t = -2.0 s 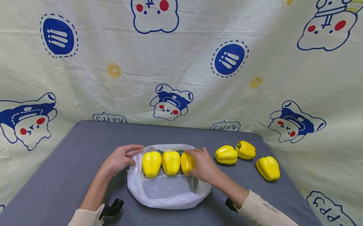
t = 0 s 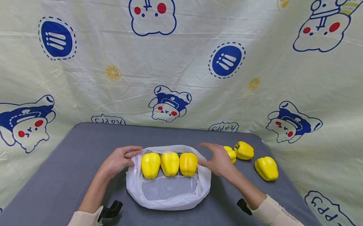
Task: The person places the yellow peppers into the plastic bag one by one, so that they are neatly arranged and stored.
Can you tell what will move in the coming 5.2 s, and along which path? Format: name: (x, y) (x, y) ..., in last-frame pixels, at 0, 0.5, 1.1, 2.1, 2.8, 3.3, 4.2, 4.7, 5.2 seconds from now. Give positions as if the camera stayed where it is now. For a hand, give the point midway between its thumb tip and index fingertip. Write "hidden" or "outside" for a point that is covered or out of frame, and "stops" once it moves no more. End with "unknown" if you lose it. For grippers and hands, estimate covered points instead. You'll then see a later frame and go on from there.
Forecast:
yellow bell pepper: (227, 155) (227, 155) (224, 155) (224, 155) (225, 156) (223, 150) (205, 148) (188, 154) (174, 165)
right hand: (206, 152) (224, 149) (229, 151) (226, 154) (228, 153) (226, 147) (208, 146) (190, 152) (176, 164)

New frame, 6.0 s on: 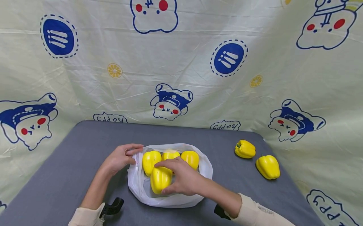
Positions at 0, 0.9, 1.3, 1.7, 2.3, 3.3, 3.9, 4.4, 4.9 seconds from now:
yellow bell pepper: (162, 180) (156, 185) (154, 185) stops
right hand: (164, 178) (159, 183) (157, 185) (154, 186) (157, 184) (165, 171) (189, 160) (215, 151) (235, 148)

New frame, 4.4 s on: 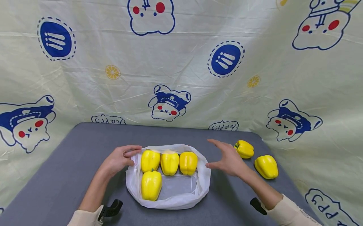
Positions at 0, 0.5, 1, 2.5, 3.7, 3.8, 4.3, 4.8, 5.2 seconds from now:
yellow bell pepper: (266, 167) (266, 167) (266, 167) (265, 167) (265, 166) (264, 165) (260, 159) (248, 157) (239, 155)
right hand: (213, 152) (233, 149) (253, 152) (267, 163) (268, 164) (268, 163) (262, 158) (250, 156) (241, 155)

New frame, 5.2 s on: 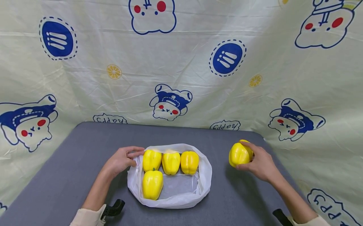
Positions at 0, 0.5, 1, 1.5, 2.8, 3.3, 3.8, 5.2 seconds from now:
yellow bell pepper: (240, 155) (222, 153) (198, 158) (180, 169) (174, 186) stops
right hand: (243, 154) (226, 152) (203, 157) (184, 167) (179, 185) (176, 185) (174, 184) (233, 143)

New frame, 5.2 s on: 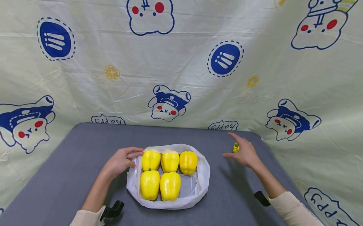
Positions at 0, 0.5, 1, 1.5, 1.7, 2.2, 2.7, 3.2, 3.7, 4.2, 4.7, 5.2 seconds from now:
right hand: (231, 143) (239, 142) (244, 145) (245, 148) (246, 148) (246, 147) (245, 147) (246, 147) (243, 147) stops

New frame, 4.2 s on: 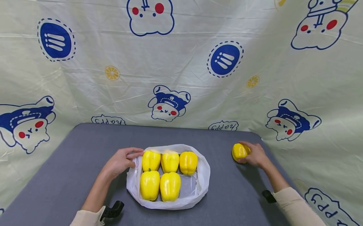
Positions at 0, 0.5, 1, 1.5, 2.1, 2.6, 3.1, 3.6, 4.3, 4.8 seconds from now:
yellow bell pepper: (241, 153) (242, 153) (240, 154) (232, 149) (213, 154) (196, 172) (193, 182) stops
right hand: (244, 151) (245, 151) (243, 150) (235, 145) (217, 152) (201, 169) (196, 180) (195, 181) stops

